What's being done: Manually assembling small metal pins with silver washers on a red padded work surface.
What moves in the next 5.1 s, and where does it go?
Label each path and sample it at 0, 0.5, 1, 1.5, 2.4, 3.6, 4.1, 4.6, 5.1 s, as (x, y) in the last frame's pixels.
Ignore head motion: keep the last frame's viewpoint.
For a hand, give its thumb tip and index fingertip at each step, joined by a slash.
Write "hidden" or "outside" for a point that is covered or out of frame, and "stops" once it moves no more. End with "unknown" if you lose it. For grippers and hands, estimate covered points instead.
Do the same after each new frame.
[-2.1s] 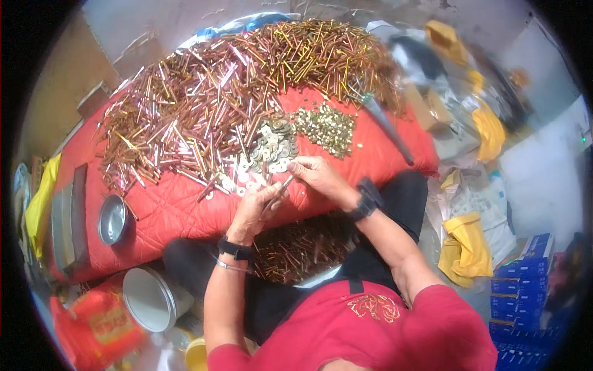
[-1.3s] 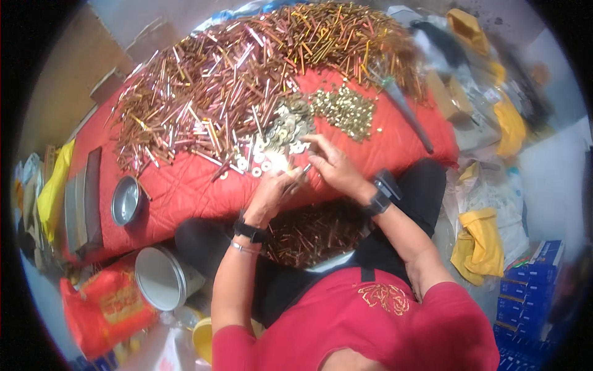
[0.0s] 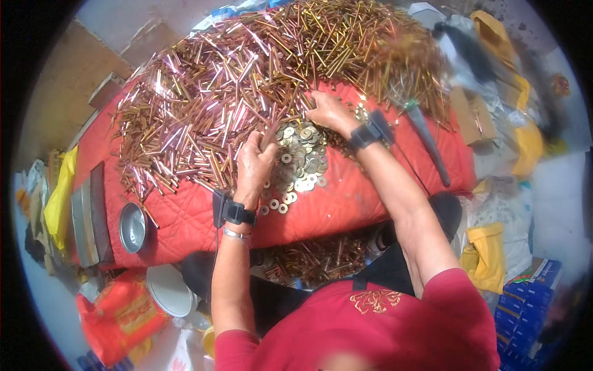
bunch of copper-coloured metal pins: (268, 135) (279, 126) (251, 158) (262, 202) (268, 210) (290, 202) (303, 208) (285, 194) (273, 203)
copper-coloured metal pin: hidden hidden hidden hidden (292, 203) (310, 214) (321, 228) (306, 200) (290, 212)
silver washer: hidden hidden hidden hidden (327, 178) (334, 200) (333, 227) hidden hidden
left hand: (271, 143)/(269, 139) (290, 123)/(294, 127) (254, 153)/(266, 151) (271, 197)/(276, 186) (283, 202)/(283, 196) (307, 212)/(312, 214) (318, 211)/(318, 215) (290, 181)/(296, 178) (283, 195)/(294, 196)
right hand: (309, 113)/(312, 105) (308, 127)/(307, 126) (355, 151)/(358, 150) (332, 180)/(334, 172) (333, 182)/(328, 177) (342, 206)/(334, 195) (340, 231)/(334, 224) (299, 176)/(302, 170) (340, 145)/(339, 144)

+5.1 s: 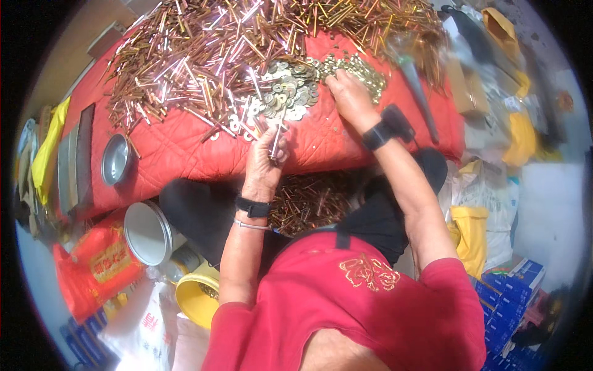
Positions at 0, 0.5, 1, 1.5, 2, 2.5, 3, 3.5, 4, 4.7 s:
bunch of copper-coloured metal pins: (260, 131) (264, 136) (269, 140) (284, 145) (288, 148) (290, 146) (290, 146) (285, 145) stops
copper-coloured metal pin: (276, 142) (283, 149) (291, 147) (302, 157) (302, 164) (306, 161) (311, 157) (303, 161) stops
left hand: (272, 123)/(283, 126) (281, 132)/(292, 134) (289, 138)/(299, 144) (302, 147)/(308, 155) (306, 152)/(310, 161) (305, 149)/(315, 161) (311, 151)/(315, 159) (305, 150)/(311, 157) stops
right hand: (334, 86)/(333, 86) (331, 82)/(331, 82) (322, 107)/(318, 103) (323, 135)/(320, 129) (328, 144)/(325, 139) (331, 139)/(328, 138) (326, 133)/(321, 130) (319, 131)/(314, 114) stops

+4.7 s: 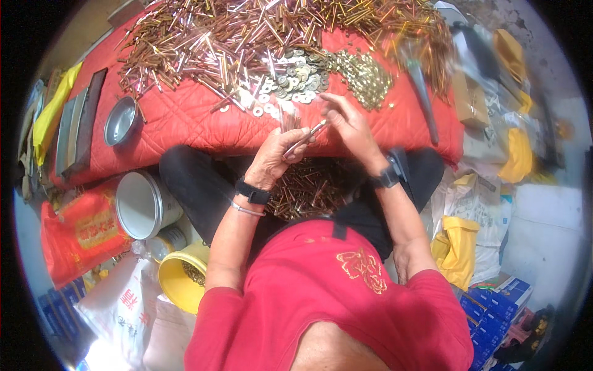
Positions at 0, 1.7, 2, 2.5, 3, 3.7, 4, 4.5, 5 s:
bunch of copper-coloured metal pins: (290, 122) (266, 113) (266, 113) (260, 118) (268, 119) (270, 119) (276, 118) (282, 117) (284, 122)
copper-coloured metal pin: hidden hidden (284, 118) (271, 122) (281, 117) (285, 115) (301, 117) (313, 125) (315, 140)
silver washer: hidden hidden hidden hidden (312, 95) (322, 107) (326, 113) (331, 121) (330, 142)
left hand: (307, 130)/(311, 139) (278, 110)/(280, 110) (276, 109)/(280, 106) (265, 114)/(274, 117) (280, 116)/(285, 117) (288, 117)/(292, 110) (289, 122)/(299, 125) (298, 123)/(304, 130) (298, 131)/(298, 135)
right hand: (327, 115)/(322, 100) (332, 51)/(337, 51) (350, 92)/(354, 87) (321, 107)/(320, 102) (321, 102)/(322, 100) (330, 108)/(326, 106) (335, 117)/(328, 108) (337, 124)/(330, 117) (338, 140)/(328, 133)

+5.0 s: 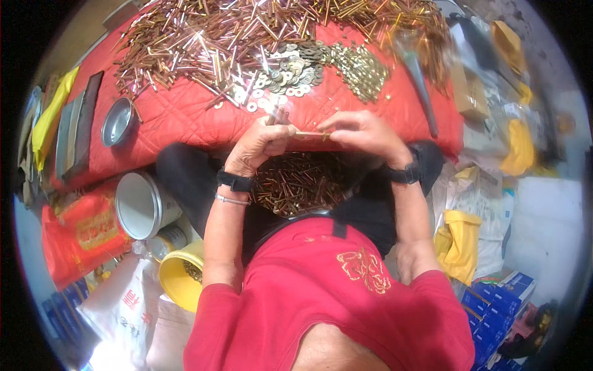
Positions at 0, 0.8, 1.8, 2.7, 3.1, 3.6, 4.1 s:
bunch of copper-coloured metal pins: (277, 117) (277, 115) (287, 122) (284, 124) (289, 125) stops
copper-coloured metal pin: (309, 134) (287, 127) (310, 129) (304, 133) (309, 133) (314, 131) (315, 132)
silver washer: (324, 135) (287, 137) hidden hidden hidden hidden hidden
left hand: (291, 125)/(292, 129) (286, 112)/(293, 112) (305, 125)/(309, 137) (300, 125)/(307, 139) (306, 128)/(310, 142) stops
right hand: (332, 132)/(321, 126) (360, 102)/(362, 98) (327, 113)/(327, 97) (335, 109)/(330, 105) (329, 118)/(324, 111) (328, 111)/(329, 117) (325, 115)/(330, 120)

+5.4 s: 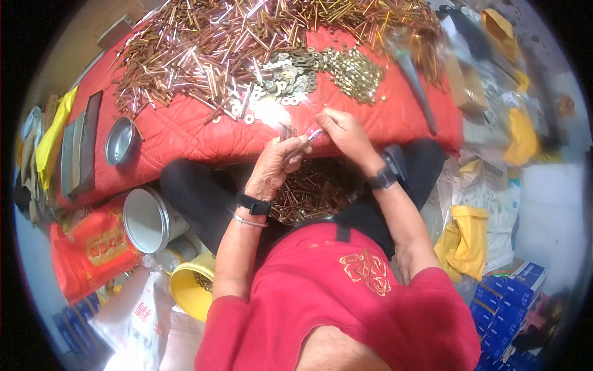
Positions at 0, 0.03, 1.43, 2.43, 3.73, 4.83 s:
small hand rake with grey-green handle: (413, 83) (413, 83) (409, 64) (339, 3) (428, 77) (425, 88)
bunch of copper-coloured metal pins: (286, 134) (287, 134) (237, 94) (222, 81) (235, 101) (240, 107)
left hand: (302, 135)/(307, 149) (301, 135)/(306, 149) (245, 104)/(241, 104) (230, 85)/(234, 91) (244, 98)/(242, 102) (254, 98)/(255, 99)
right hand: (315, 122)/(322, 126) (316, 122)/(322, 125) (409, 81)/(416, 59) (341, 14)/outside (415, 82)/(427, 70) (316, 100)/(316, 95)

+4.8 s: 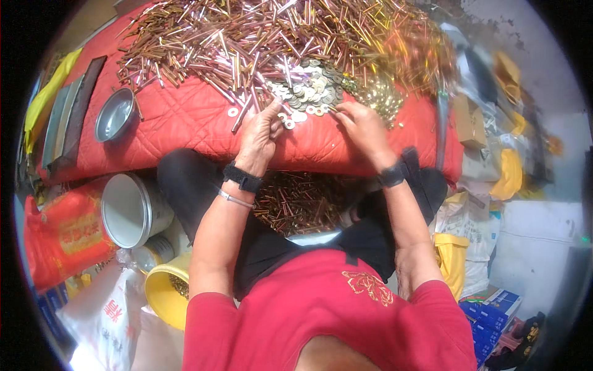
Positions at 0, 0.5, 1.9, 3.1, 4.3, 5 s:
bunch of copper-coloured metal pins: (260, 105) (259, 108) (261, 111) (277, 113) (295, 126) (292, 127)
copper-coloured metal pin: (277, 99) (280, 105) (284, 106) (302, 109) (316, 137) (318, 137)
left hand: (278, 99)/(278, 100) (276, 102)/(281, 102) (282, 106)/(284, 105) (296, 111)/(304, 119) (308, 135)/(316, 147) (310, 136)/(313, 147)
right hand: (339, 115)/(339, 110) (338, 111)/(340, 109) (316, 128)/(311, 115) (357, 110)/(354, 107) (336, 126)/(332, 124) (341, 125)/(337, 123)

